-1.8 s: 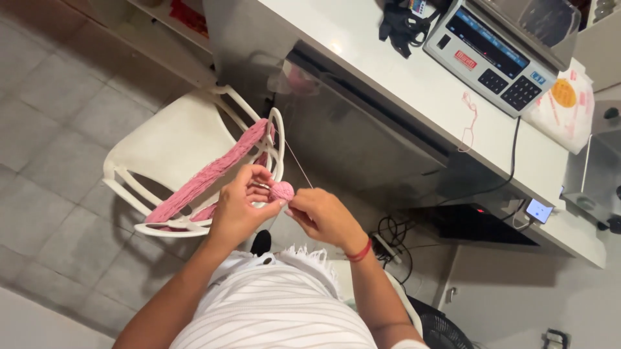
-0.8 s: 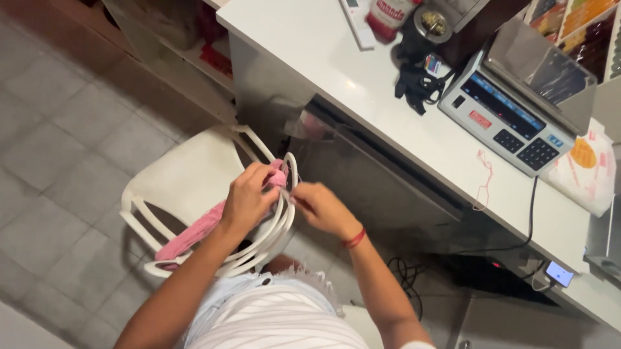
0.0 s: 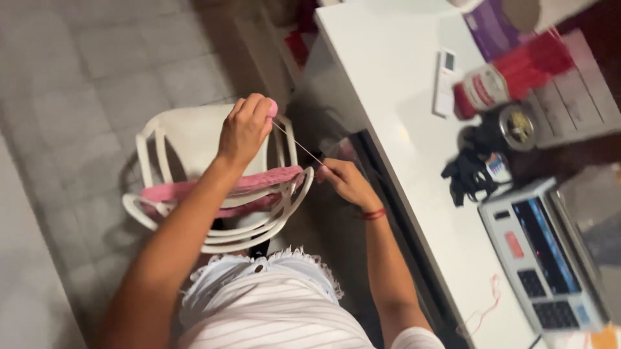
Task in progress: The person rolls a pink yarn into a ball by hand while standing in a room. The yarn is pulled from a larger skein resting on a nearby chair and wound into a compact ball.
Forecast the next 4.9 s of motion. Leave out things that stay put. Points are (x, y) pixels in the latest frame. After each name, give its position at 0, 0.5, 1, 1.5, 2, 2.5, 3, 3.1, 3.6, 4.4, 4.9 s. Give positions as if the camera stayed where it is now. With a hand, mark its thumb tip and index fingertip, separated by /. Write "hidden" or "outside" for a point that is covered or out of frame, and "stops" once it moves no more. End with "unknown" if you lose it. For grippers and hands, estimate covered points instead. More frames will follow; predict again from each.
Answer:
small pink yarn ball: (271, 108) (258, 216) (85, 222) outside outside outside outside outside (81, 94) (36, 149) (61, 222)
left hand: (269, 119)/(269, 109) (255, 229)/(254, 208) (93, 235)/(75, 220) outside outside outside outside outside (76, 104)/(86, 86) (20, 147)/(54, 148) (51, 211)/(85, 215)
right hand: (319, 166)/(321, 179) (260, 134)/(263, 151) (150, 222)/(159, 225) outside/(1, 294) outside outside outside outside/(3, 103) (28, 108)/(19, 121) outside (60, 221)/(47, 223)

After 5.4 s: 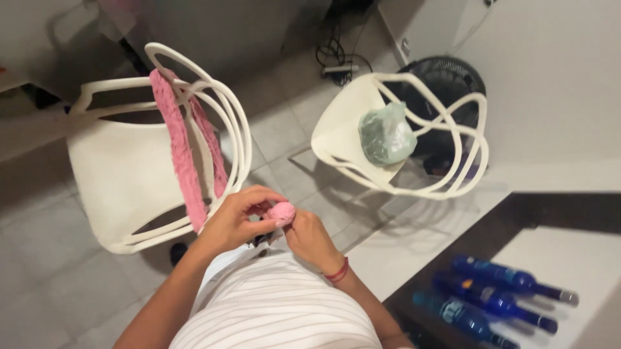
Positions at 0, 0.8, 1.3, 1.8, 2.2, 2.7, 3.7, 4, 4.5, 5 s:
small pink yarn ball: (282, 213) (296, 185) (272, 167) (242, 145) (206, 81) (193, 27) (186, 37) (169, 42) (196, 49) (179, 76)
left hand: (283, 225)/(285, 198) (297, 196)/(290, 177) (274, 180)/(271, 159) (245, 155)/(240, 137) (219, 90)/(198, 74) (206, 33)/(179, 26) (201, 38)/(172, 25) (187, 40)/(155, 33) (209, 51)/(183, 40) (191, 80)/(165, 71)
right hand: (290, 222)/(283, 223) (297, 180)/(300, 191) (269, 149)/(272, 159) (243, 123)/(250, 131) (231, 103)/(245, 112) (218, 56)/(229, 57) (182, 24)/(183, 31) (194, 37)/(202, 38) (160, 26)/(165, 30) (196, 65)/(203, 59)

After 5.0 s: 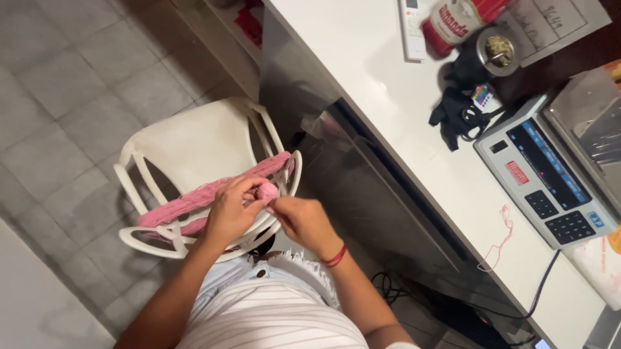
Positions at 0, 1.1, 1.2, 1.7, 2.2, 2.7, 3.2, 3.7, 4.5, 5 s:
small pink yarn ball: (267, 193) (127, 203) (110, 192) (100, 224) (69, 226) (29, 166) (14, 179) (25, 188) outside (71, 245)
left hand: (267, 203)/(267, 181) (119, 218)/(120, 177) (109, 207)/(108, 165) (93, 242)/(100, 209) (63, 237)/(65, 219) (29, 179)/(23, 157) outside/(30, 167) (9, 196)/(38, 176) outside/(2, 264) (61, 246)/(77, 235)
right hand: (272, 211)/(278, 216) (154, 190)/(157, 198) (141, 214)/(144, 216) (122, 206)/(128, 215) (45, 216)/(63, 228) (22, 209)/(33, 222) (45, 161)/(33, 172) outside (14, 258)/(1, 271) (59, 273)/(52, 281)

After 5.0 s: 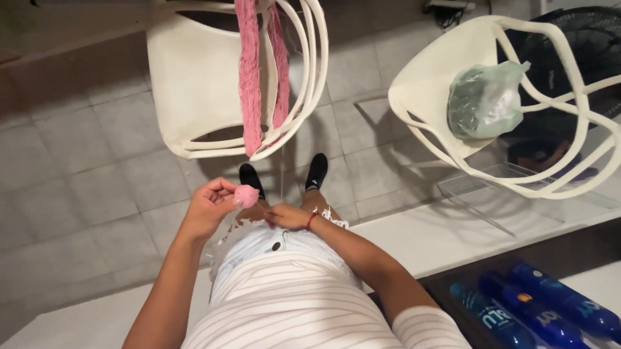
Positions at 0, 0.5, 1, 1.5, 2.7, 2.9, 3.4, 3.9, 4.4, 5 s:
small pink yarn ball: (245, 196) (308, 181) (351, 147) (327, 122) (352, 76) (359, 54) (365, 0) outside (362, 3) outside
left hand: (243, 201)/(239, 190) (304, 193)/(297, 178) (355, 156)/(339, 138) (325, 125)/(318, 116) (357, 89)/(339, 64) (368, 70)/(346, 49) (374, 14)/(352, 0) outside (378, 11)/outside outside
right hand: (266, 218)/(271, 225) (328, 213)/(322, 164) (356, 179)/(347, 185) (366, 175)/(355, 174) (352, 102)/(353, 102) (370, 77)/(379, 89) (390, 32)/(400, 41) (371, 21)/(379, 18) outside outside

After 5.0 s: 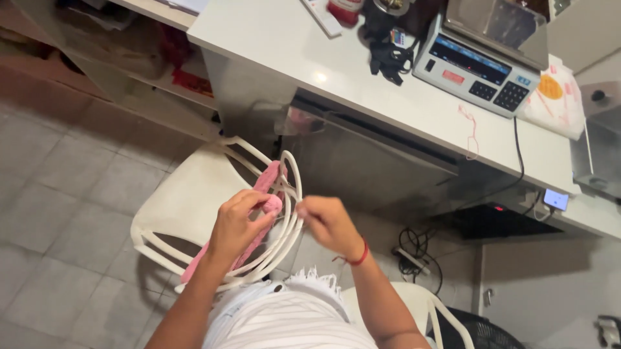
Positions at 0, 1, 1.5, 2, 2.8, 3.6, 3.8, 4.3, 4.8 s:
small pink yarn ball: (272, 204) (202, 227) (161, 278) (91, 286) (4, 251) (49, 257) (35, 256) outside (12, 236)
left hand: (276, 214)/(271, 199) (212, 235)/(190, 227) (172, 286)/(145, 281) (100, 298)/(71, 282) (4, 268)/outside (52, 272)/(46, 246) (34, 269)/(36, 240) outside (1, 254)/(19, 229)
right hand: (296, 210)/(299, 221) (231, 248)/(236, 245) (197, 266)/(203, 269) (111, 280)/(112, 280) (34, 278)/(37, 293) (59, 281)/(65, 292) (53, 230)/(59, 238) outside outside

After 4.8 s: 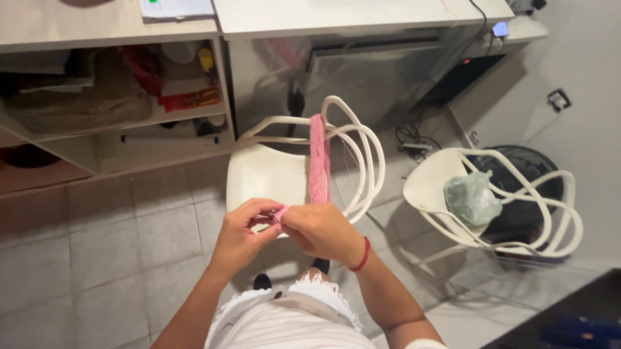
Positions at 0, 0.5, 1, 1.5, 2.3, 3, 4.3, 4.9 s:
small pink yarn ball: (281, 214) (305, 208) (372, 224) (426, 176) (445, 157) (401, 98) (371, 64) (368, 89)
left hand: (285, 229)/(282, 207) (305, 216)/(297, 195) (371, 232)/(374, 215) (424, 185)/(428, 169) (449, 163)/(443, 150) (406, 104)/(400, 91) (380, 60)/(362, 57) (379, 87)/(356, 88)
right hand: (283, 225)/(291, 232) (309, 232)/(314, 239) (376, 197)/(375, 204) (436, 175)/(440, 185) (446, 142)/(449, 146) (413, 105)/(419, 106) (360, 52)/(365, 60) (339, 91)/(317, 84)

